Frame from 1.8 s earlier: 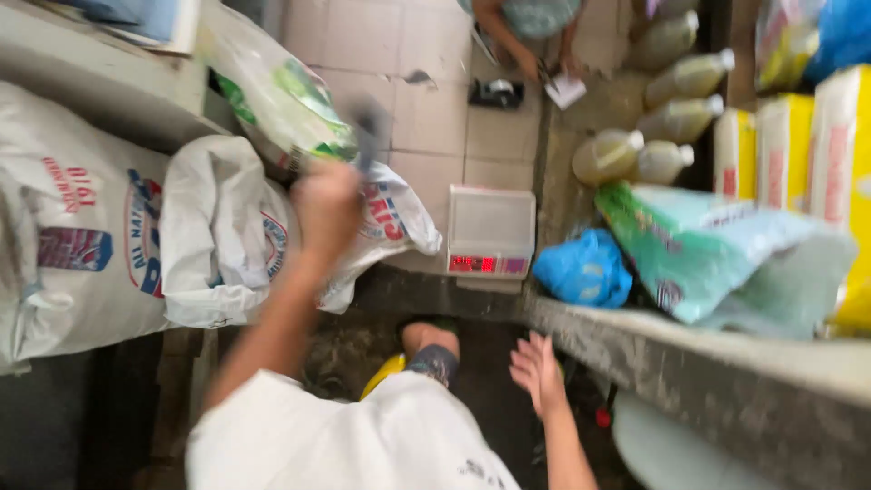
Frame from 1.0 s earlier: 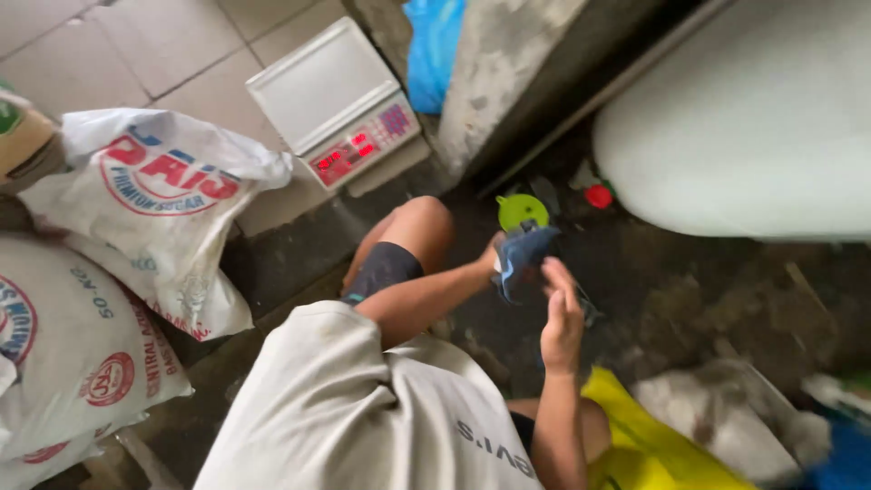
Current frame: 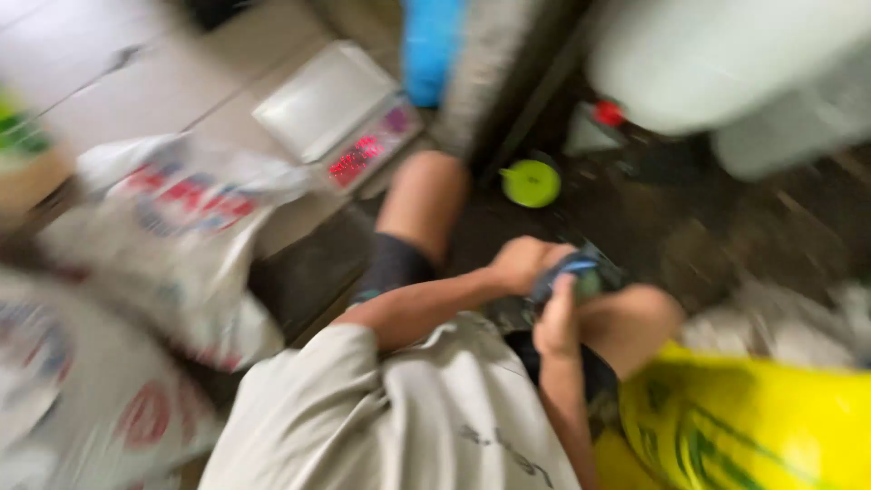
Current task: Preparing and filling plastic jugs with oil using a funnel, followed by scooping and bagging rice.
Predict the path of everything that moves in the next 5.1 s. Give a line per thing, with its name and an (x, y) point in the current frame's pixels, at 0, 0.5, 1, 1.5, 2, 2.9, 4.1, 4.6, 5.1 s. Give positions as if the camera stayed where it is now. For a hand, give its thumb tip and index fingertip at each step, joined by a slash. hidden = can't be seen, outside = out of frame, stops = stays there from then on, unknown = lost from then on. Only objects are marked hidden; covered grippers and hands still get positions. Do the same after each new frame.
dark blue rag: (572, 276) (506, 291) hidden hidden hidden hidden hidden hidden (517, 294)
tied bundle of white plastic jugs: hidden outside outside (525, 459) (577, 467) outside outside outside outside
left hand: (567, 273)/(569, 264) (523, 268)/(504, 271) (494, 261)/(484, 239) (532, 295)/(530, 295) (652, 294)/(640, 280) (666, 371)/(662, 367) outside/(598, 489) outside/(611, 489) outside/(630, 489)
right hand: (565, 271)/(556, 265) (665, 482)/(638, 471) (489, 487)/outside (516, 440)/(526, 459) outside outside outside unknown

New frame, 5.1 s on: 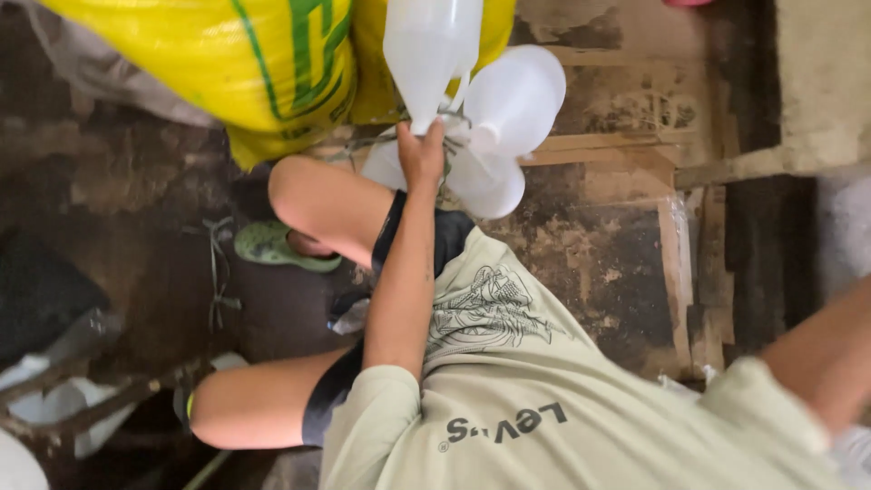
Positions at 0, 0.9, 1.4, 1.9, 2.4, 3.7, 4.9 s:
tied bundle of white plastic jugs: (463, 109) (430, 97) (431, 92) (427, 91) (451, 105) (459, 119) (457, 112)
red box cutter: hidden (509, 150) (480, 96) (455, 102) (446, 128) (493, 105) (490, 103)
left hand: (439, 119)/(419, 123) (412, 112)/(395, 120) (418, 111)/(399, 118) (420, 112)/(407, 119) (431, 112)/(413, 119) (424, 106)/(409, 122) (427, 105)/(415, 121)
right hand: outside (523, 145)/(508, 122) (492, 104)/(487, 104) (470, 101)/(461, 108) (445, 138)/(456, 157) (524, 95)/(515, 86) (519, 99)/(539, 90)

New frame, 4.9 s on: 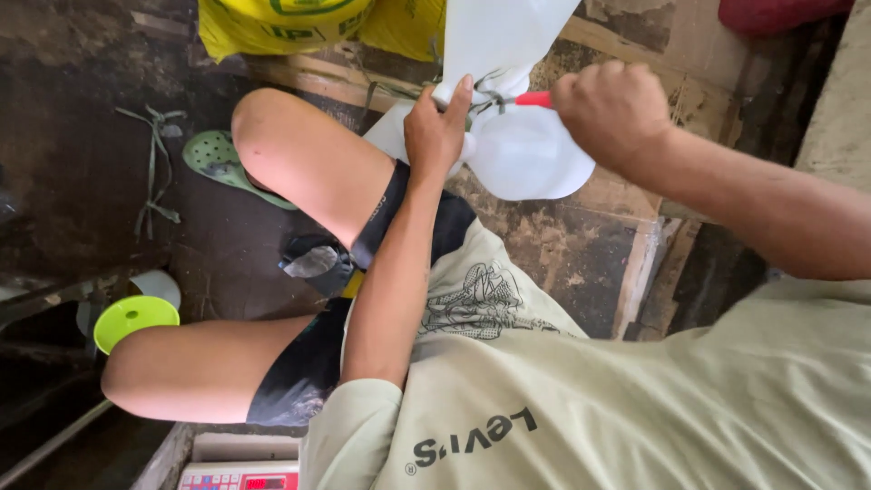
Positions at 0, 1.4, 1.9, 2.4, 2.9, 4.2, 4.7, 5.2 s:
tied bundle of white plastic jugs: (497, 98) (512, 123) (517, 131) (516, 136) (521, 134) (515, 148) (432, 157) (390, 139)
white plastic jug: hidden hidden hidden hidden hidden hidden (506, 67) (492, 109)
red box cutter: (536, 99) (545, 110) (551, 123) (577, 135) (547, 141) (533, 144) (598, 147) (664, 113)
left hand: (467, 80)/(440, 87) (480, 97)/(448, 93) (483, 99)/(449, 96) (484, 100)/(448, 133) (486, 101)/(448, 135) (484, 107)/(446, 140) (489, 111)/(457, 129) (491, 133)/(455, 136)
right hand: (571, 107)/(596, 103) (577, 111)/(596, 110) (574, 124)/(595, 130) (578, 144)/(607, 152) (553, 148)/(580, 145) (536, 149)/(566, 147) (588, 163)/(594, 173) (675, 108)/(630, 158)

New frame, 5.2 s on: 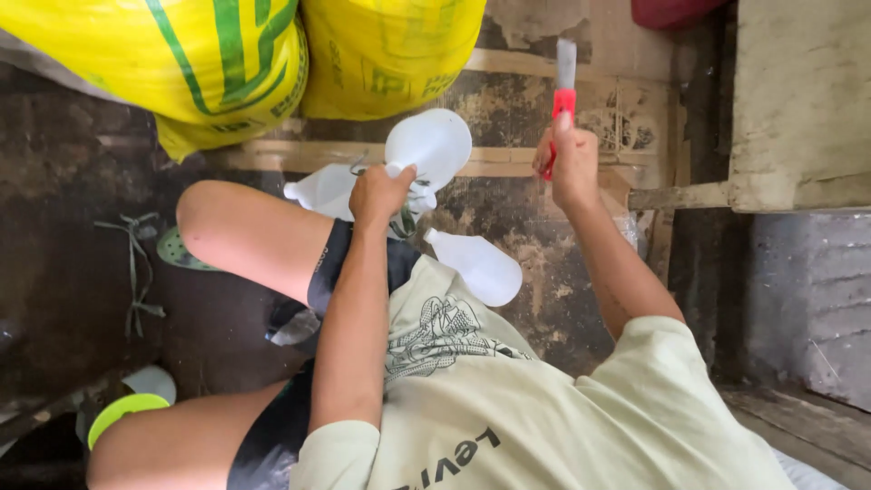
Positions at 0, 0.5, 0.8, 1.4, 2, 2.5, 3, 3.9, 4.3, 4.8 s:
white plastic jug: (429, 147) (398, 157) (415, 162) (417, 162) (390, 140) outside outside outside outside outside
red box cutter: (562, 120) (614, 88) (631, 68) (523, 101) hidden hidden hidden hidden hidden hidden
left hand: (419, 170)/(393, 179) (401, 169)/(373, 172) (405, 167)/(382, 176) (401, 166)/(379, 171) (384, 156)/(350, 149) outside outside outside outside outside
right hand: (569, 114)/(547, 165) (638, 92)/(577, 116) (629, 62)/(606, 65) (532, 123)/(526, 76) outside (353, 200)/(333, 194) (263, 378)/(250, 367) (252, 380)/(258, 365) (242, 397)/(234, 392) outside

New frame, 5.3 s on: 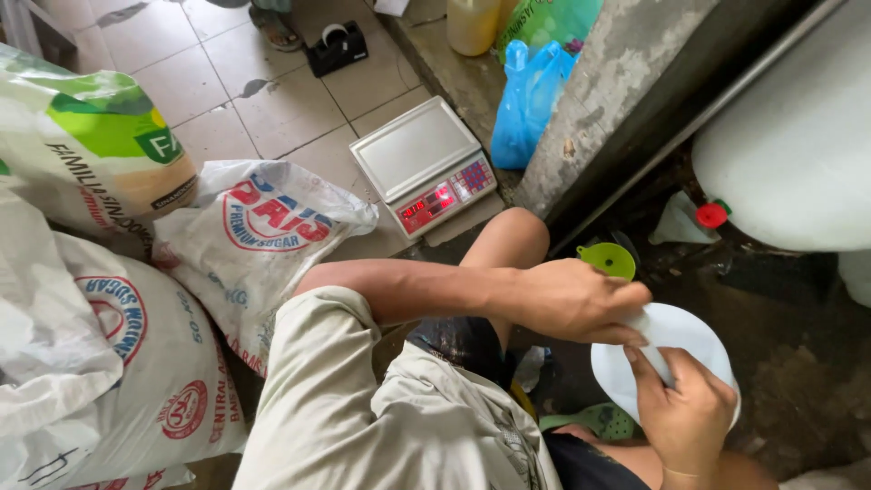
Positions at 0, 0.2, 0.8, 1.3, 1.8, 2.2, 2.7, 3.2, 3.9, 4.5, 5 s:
white plastic jug: (664, 365) (669, 356) (660, 349) (779, 428) (699, 344) (675, 352) (651, 326) (599, 311) (584, 278) stops
white jug cap: (633, 320) (610, 302) (442, 232) (394, 256) hidden hidden hidden hidden (440, 247) stops
lime green funnel: (607, 261) (607, 261) (607, 261) (607, 261) (607, 261) (578, 270) (610, 228) (623, 229) (656, 232) stops
red tap knob: (710, 215) (710, 215) (710, 215) (710, 215) (710, 215) (710, 215) (710, 215) (710, 215) (699, 206) (694, 210) (687, 209)
left hand: (637, 348)/(626, 303) (619, 332)/(621, 294) (455, 233)/(445, 217) (419, 255)/(396, 246) (607, 262)/(605, 265) (570, 278)/(560, 283) (581, 235)/(576, 252) (598, 214)/(584, 217) (698, 225)/(678, 201) (692, 212)/(672, 216) (702, 217)/(668, 221)
right hand: (630, 352)/(650, 368) (622, 339)/(646, 360) (690, 352)/(711, 359) (870, 464)/outside (724, 310)/(744, 335) (708, 320)/(723, 341) (674, 300)/(677, 301) (645, 274)/(649, 267) (635, 245)/(629, 247) (644, 245)/(637, 242) (652, 241)/(642, 238)

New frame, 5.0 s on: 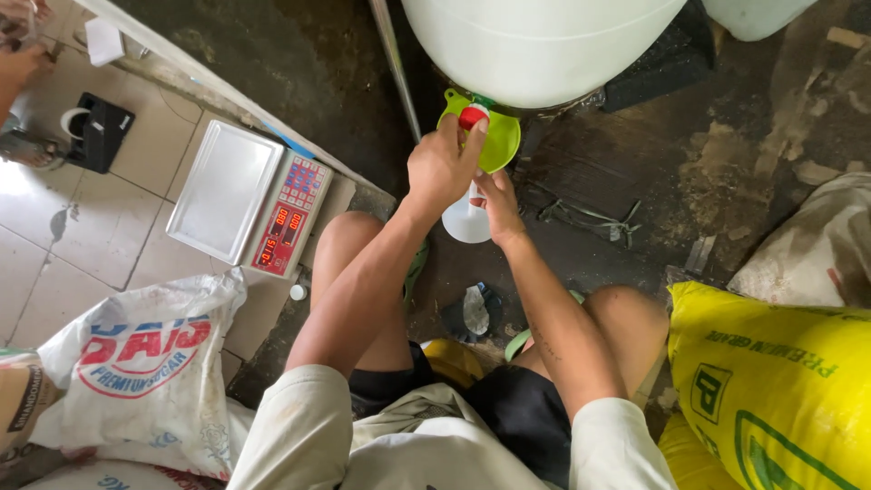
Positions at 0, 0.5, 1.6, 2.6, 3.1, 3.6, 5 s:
left hand: (485, 124)/(464, 144) (437, 143)/(433, 156) (484, 130)/(455, 142) (482, 126)/(462, 147) (478, 124)/(464, 150) stops

